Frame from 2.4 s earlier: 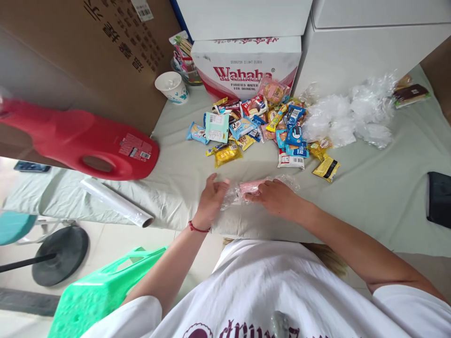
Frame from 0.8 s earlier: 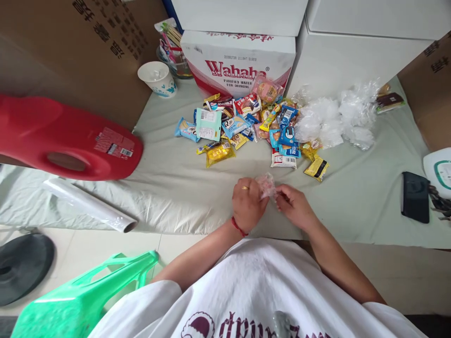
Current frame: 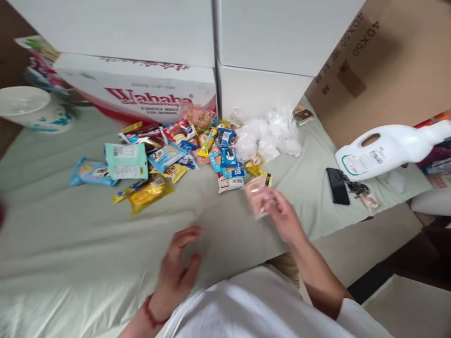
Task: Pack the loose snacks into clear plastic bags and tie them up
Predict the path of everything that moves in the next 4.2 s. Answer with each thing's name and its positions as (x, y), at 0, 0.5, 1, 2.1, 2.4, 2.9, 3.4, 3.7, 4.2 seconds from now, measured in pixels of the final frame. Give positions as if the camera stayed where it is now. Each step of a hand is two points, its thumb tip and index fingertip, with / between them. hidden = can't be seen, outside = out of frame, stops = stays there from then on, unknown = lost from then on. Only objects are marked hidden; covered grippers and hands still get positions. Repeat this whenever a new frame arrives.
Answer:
pink snack wrapped in clear plastic: (256, 196) hidden hidden (310, 123) stops
clear plastic sheet: hidden hidden (284, 118) (209, 229) (211, 230) (215, 220) (204, 227) (202, 226) (212, 212)

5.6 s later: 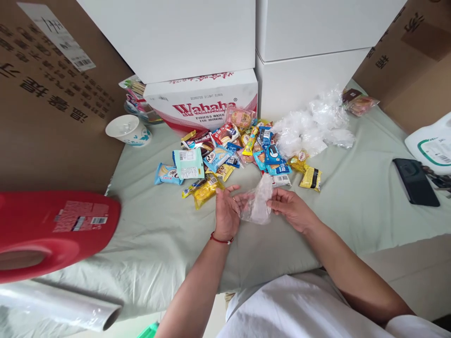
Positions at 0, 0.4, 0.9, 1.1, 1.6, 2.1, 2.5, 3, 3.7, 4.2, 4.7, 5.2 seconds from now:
clear plastic sheet: (258, 202) (248, 194) (256, 201) (261, 200) (260, 207) (250, 220) (264, 205) (277, 202) (283, 201) (278, 200) (267, 195) (255, 198)
left hand: (224, 187)/(241, 190) (239, 190)/(238, 193) (238, 190)/(241, 194) (249, 195)/(249, 202) (240, 192)/(242, 195) (238, 191)/(235, 195) (233, 190)/(243, 191) (244, 195)/(241, 197) (253, 213)/(247, 211) (243, 190)/(238, 199) (247, 201)/(239, 205) (227, 188)/(222, 202)
right hand: (265, 202)/(269, 202) (276, 202)/(278, 204) (267, 193)/(270, 191) (273, 195)/(278, 192) (279, 205)/(278, 200) (265, 212)/(258, 200) (291, 190)/(287, 190) (301, 188)/(299, 189) (316, 178)/(314, 179) (308, 176)/(307, 177) (313, 182)/(315, 166) (293, 213)/(287, 212)

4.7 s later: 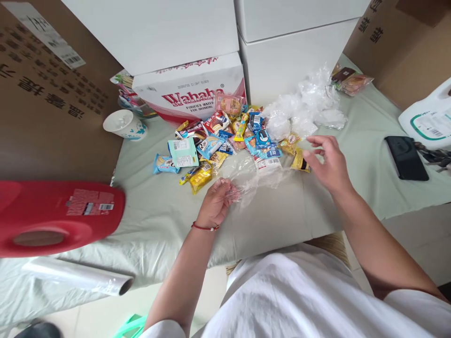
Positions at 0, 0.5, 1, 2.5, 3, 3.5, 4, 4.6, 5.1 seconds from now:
clear plastic sheet: (255, 176) (246, 181) (243, 191) (243, 190) (258, 201) (264, 199) (254, 197) (255, 211) (241, 214)
left hand: (235, 181)/(229, 187) (218, 172)/(215, 185) (214, 172)/(215, 188) (214, 204)/(215, 206) (228, 198)/(237, 194) (239, 192)/(242, 178) (229, 192)/(228, 177) (226, 191)/(226, 177) (204, 231)/(200, 217)
right hand: (295, 159)/(299, 145) (280, 191)/(273, 190) (268, 185)/(263, 187) (277, 213)/(272, 219) (277, 228)/(270, 232) (296, 205)/(292, 202) (260, 201)/(259, 195) (246, 268)/(249, 268) (267, 186)/(257, 188)

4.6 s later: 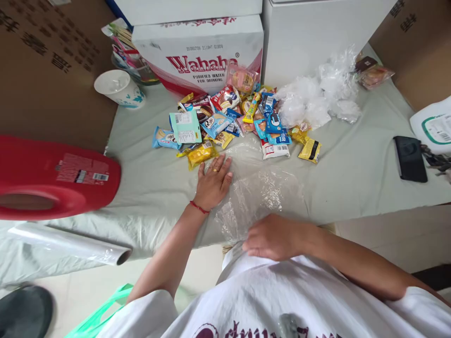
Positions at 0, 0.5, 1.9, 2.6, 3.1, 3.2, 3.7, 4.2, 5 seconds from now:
clear plastic sheet: (259, 195) (244, 198) (256, 189) stops
light blue Q cake packet: (216, 124) (216, 124) (216, 124) (230, 105) (272, 230) (282, 238) (247, 187) (246, 187) (246, 195)
long yellow snack bar: (252, 108) (252, 108) (255, 86) (258, 92) stops
left hand: (230, 174)/(230, 159) (206, 210)/(202, 196) (228, 181)/(223, 161) (234, 191)/(223, 163) (236, 194)/(222, 162) (236, 194)/(222, 161) (234, 197)/(222, 162) (220, 201)/(220, 180) (193, 202)/(192, 192)
right hand: (248, 248)/(250, 248) (272, 172)/(262, 174) (257, 88)/(250, 79) (223, 111)/(224, 116) (278, 226)/(278, 227) (290, 233)/(283, 233) (249, 199)/(244, 188) (251, 194)/(243, 186) (239, 232)/(228, 227)

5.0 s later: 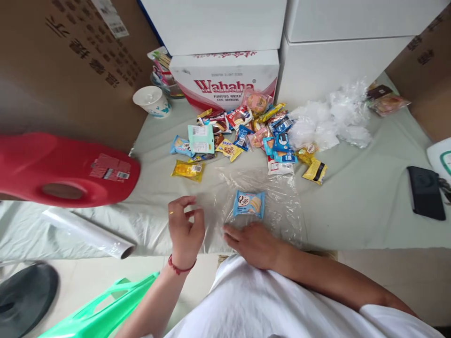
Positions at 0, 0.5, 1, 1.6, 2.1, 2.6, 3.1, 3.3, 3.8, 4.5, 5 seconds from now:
clear plastic sheet: (261, 207) (266, 211) (274, 214) (255, 211) stops
mint green snack packet: (201, 139) (201, 139) (201, 139) (201, 139) (219, 130) (255, 204) (268, 212) (273, 209) (265, 163) (249, 154) (249, 154)
left hand: (199, 209)/(199, 199) (225, 201)/(228, 194) (244, 207)/(252, 196) (229, 206)/(230, 189) (230, 206)/(229, 190) (228, 206)/(228, 189) (228, 205)/(228, 189) (229, 205)/(227, 189) (229, 210)/(226, 192) stops
right hand: (237, 244)/(227, 238) (239, 249)/(226, 239) (239, 249)/(232, 249) (235, 179)/(233, 183) (222, 133)/(226, 134) (254, 190)/(254, 190) (259, 225)/(258, 193) (274, 217)/(269, 197) (268, 166)/(272, 147) (220, 177)/(218, 171) (218, 162)/(218, 161)

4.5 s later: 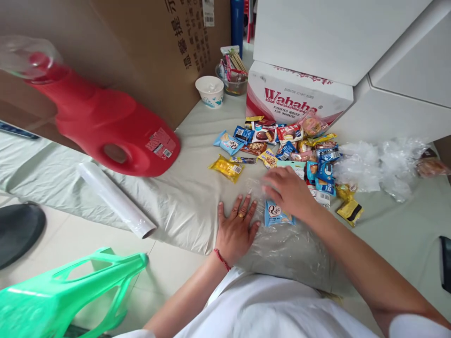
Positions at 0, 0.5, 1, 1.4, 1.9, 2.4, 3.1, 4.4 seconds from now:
clear plastic sheet: (288, 235) (288, 235) (288, 235) (288, 235) (288, 235) (281, 230) (284, 220) (285, 207)
light blue Q cake packet: (279, 214) (279, 214) (279, 214) (279, 214) (279, 214) (279, 214) (279, 214) (283, 224)
thin yellow and blue snack stick: (243, 160) (247, 165) (281, 199) (265, 211) (268, 218) (278, 219) (278, 219) hidden
left hand: (258, 223)/(257, 203) (256, 222)/(257, 203) (257, 223)/(257, 203) (256, 223)/(257, 204) (253, 222)/(256, 202) (248, 266)/(254, 263) (242, 225)/(244, 225) (278, 227)/(288, 217)
right hand: (262, 188)/(259, 181) (259, 171)/(256, 169) (292, 205)/(286, 200) (276, 223)/(272, 202) (278, 231)/(275, 209) (313, 273)/(309, 268) (326, 249)/(321, 254) (286, 223)/(278, 218)

